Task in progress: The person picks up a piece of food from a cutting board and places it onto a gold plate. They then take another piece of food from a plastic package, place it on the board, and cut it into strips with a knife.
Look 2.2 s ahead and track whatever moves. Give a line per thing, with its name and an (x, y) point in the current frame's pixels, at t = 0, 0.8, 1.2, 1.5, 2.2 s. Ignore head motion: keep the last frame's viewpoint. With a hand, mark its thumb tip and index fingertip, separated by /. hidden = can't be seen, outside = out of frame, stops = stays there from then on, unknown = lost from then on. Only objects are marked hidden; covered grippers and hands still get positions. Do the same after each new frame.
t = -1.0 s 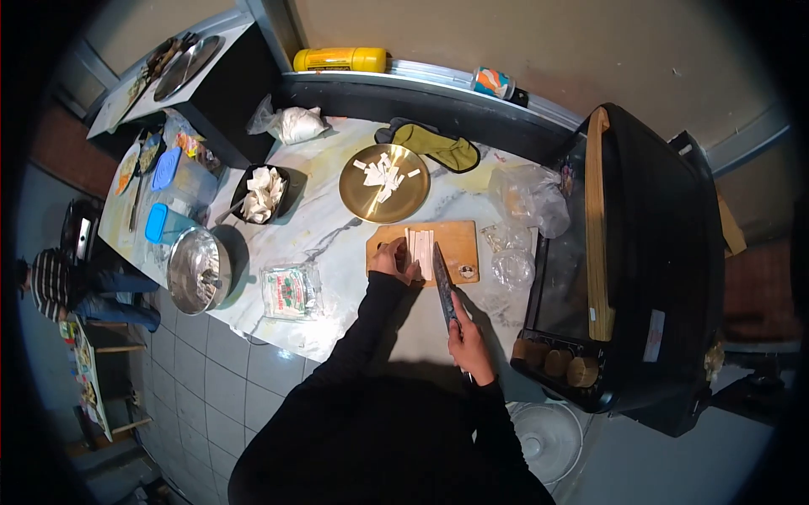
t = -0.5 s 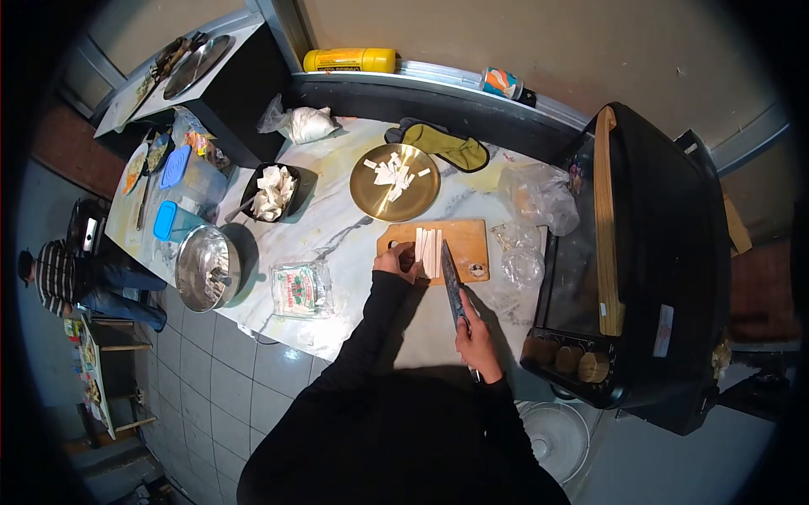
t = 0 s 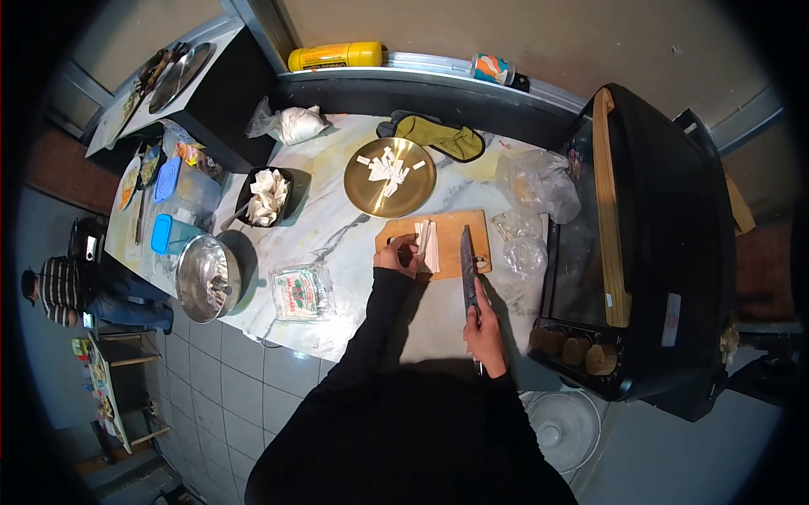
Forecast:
kitchen knife: (469, 276) (472, 276) (437, 279) (420, 284) (449, 267)
single white food strip: (418, 239) (418, 238) (396, 229) (402, 239) (415, 248)
bunch of white food strips: (431, 245) (431, 245) (431, 245) (431, 245) (451, 241)
left hand: (420, 254)/(412, 234) (423, 248)/(418, 245) (391, 240)/(393, 240) (393, 250)/(392, 250) (401, 253)/(402, 246)
right hand: (471, 307)/(477, 275) (473, 311)/(480, 279) (452, 317)/(452, 285) (433, 314)/(431, 281) (456, 304)/(458, 269)

